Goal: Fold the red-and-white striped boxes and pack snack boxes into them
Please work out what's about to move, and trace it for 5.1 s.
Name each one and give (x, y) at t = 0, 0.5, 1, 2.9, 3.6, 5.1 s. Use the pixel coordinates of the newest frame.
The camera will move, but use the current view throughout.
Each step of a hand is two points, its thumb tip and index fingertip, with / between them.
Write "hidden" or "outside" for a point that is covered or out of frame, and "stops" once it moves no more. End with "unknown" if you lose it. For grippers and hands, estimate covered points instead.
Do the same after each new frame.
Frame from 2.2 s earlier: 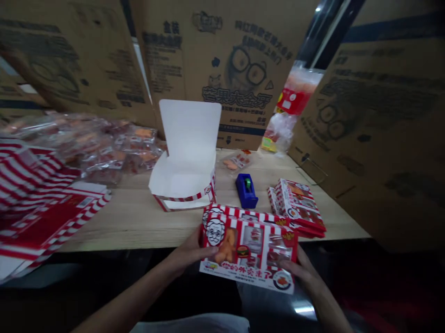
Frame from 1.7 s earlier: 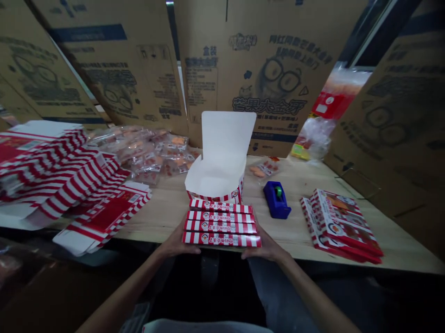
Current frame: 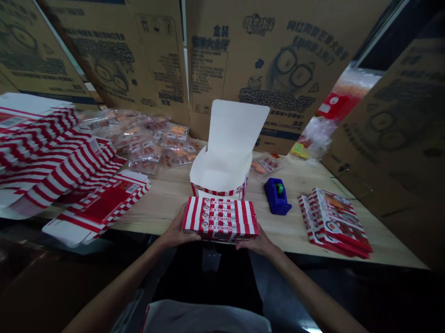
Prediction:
stack of red-and-white snack boxes: (220, 218) (216, 218) (213, 219) (226, 178) (222, 186) (220, 165)
display box with white lid: (222, 171) (222, 171) (222, 171) (230, 181) (228, 187) (221, 164)
left hand: (200, 236)/(194, 200) (199, 235)/(192, 200) (201, 237)/(193, 200) (202, 204)/(209, 206) (200, 208)/(218, 211) (132, 200)/(114, 180)
right hand: (236, 249)/(239, 210) (240, 250)/(230, 201) (232, 244)/(219, 197) (235, 187)/(229, 171) (221, 190)/(221, 175) (223, 153)/(227, 144)

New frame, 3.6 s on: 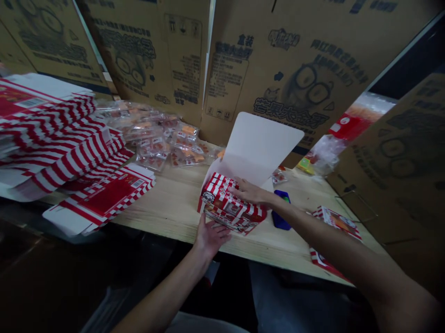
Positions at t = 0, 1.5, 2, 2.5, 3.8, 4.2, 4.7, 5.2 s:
stack of red-and-white snack boxes: (229, 192) (229, 170) stops
display box with white lid: (236, 194) (230, 168) stops
red-and-white striped folding box: (104, 197) (110, 190) (113, 178) (209, 229) (218, 274) (218, 282) (218, 291) (220, 292)
left hand: (204, 211)/(221, 217) (138, 195)/(121, 172) (135, 187)/(114, 161) unknown
right hand: (229, 196)/(229, 181) (235, 159)/(238, 151) (221, 206)/(221, 193) (217, 226)/(214, 216) (239, 245)/(238, 231) (240, 245)/(239, 236) (237, 255)/(231, 253) (237, 254)/(237, 259)

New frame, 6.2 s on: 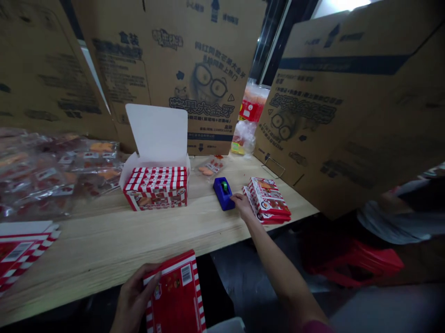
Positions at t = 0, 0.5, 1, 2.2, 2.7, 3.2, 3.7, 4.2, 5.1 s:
red-and-white striped folding box: (175, 298) (156, 288) (139, 315) hidden hidden (123, 263) (140, 259) stops
clear plastic snack packet: (211, 166) (211, 166) (211, 166) (211, 166) (215, 155) (220, 143) (217, 226) (209, 243) hidden
left hand: (163, 274)/(163, 268) (142, 252)/(141, 246) (158, 244)/(158, 244) unknown
right hand: (231, 194)/(231, 199) (234, 195)/(233, 199) (233, 207)/(230, 211) (209, 174)/(209, 178) unknown

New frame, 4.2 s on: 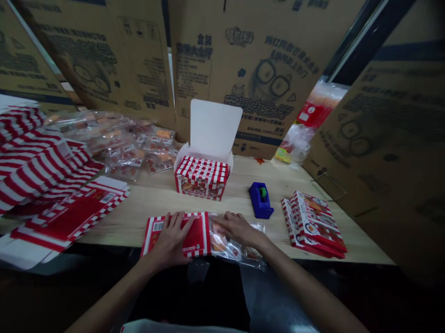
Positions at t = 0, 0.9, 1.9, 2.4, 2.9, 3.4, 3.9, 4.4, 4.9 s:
red-and-white striped folding box: (178, 235) (178, 233) (198, 297) (196, 305) (196, 299) (195, 298) (196, 299) (193, 301) (191, 299)
left hand: (186, 254)/(193, 216) (190, 254)/(192, 214) (190, 270)/(190, 248) (187, 254)/(179, 265) (189, 253)/(194, 252) (189, 251)/(186, 264) (188, 251)/(186, 256) (184, 256)/(187, 257) (180, 255)/(182, 253)
right hand: (221, 228)/(212, 217) (202, 244)/(210, 219) (220, 260)/(218, 246) (218, 256)/(220, 268) (217, 256)/(214, 257) (219, 253)/(219, 241) (219, 249)/(221, 240) (210, 255)/(210, 255) (209, 250)/(208, 256)

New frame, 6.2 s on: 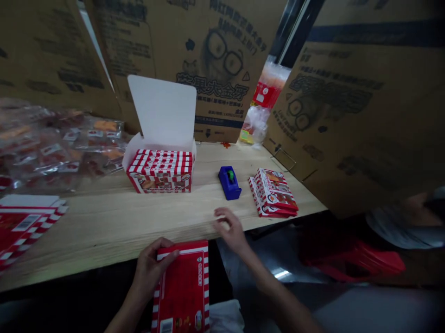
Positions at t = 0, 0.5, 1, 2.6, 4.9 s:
red-and-white striped folding box: (182, 290) (181, 287) (182, 292) (163, 216) (169, 252)
stack of red-and-white snack boxes: (273, 192) (273, 192) (273, 192) (274, 194) (194, 218)
left hand: (177, 250)/(171, 252) (174, 250)/(167, 252) (176, 251)/(170, 254) (190, 248)/(200, 238) (150, 212)/(159, 205)

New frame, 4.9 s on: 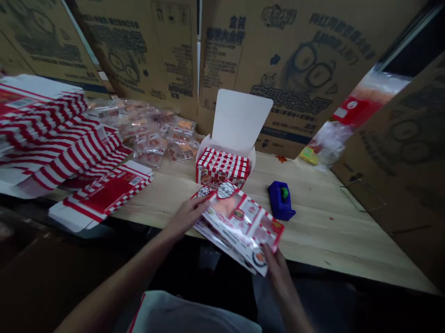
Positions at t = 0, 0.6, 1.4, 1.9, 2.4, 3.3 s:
red-and-white striped folding box: (219, 242) (203, 233) hidden hidden hidden hidden
stack of red-and-white snack boxes: (241, 222) (216, 215) (217, 209) (215, 206) (215, 205) (202, 202)
left hand: (213, 202)/(217, 199) (202, 192)/(204, 196) (196, 226)/(194, 184) (196, 220)/(192, 185) (196, 220)/(194, 184) (197, 224)/(189, 183)
right hand: (265, 246)/(262, 235) (238, 223)/(237, 216) (233, 238)/(242, 199) (232, 238)/(237, 202) (235, 237)/(238, 199) (224, 226)/(217, 189)

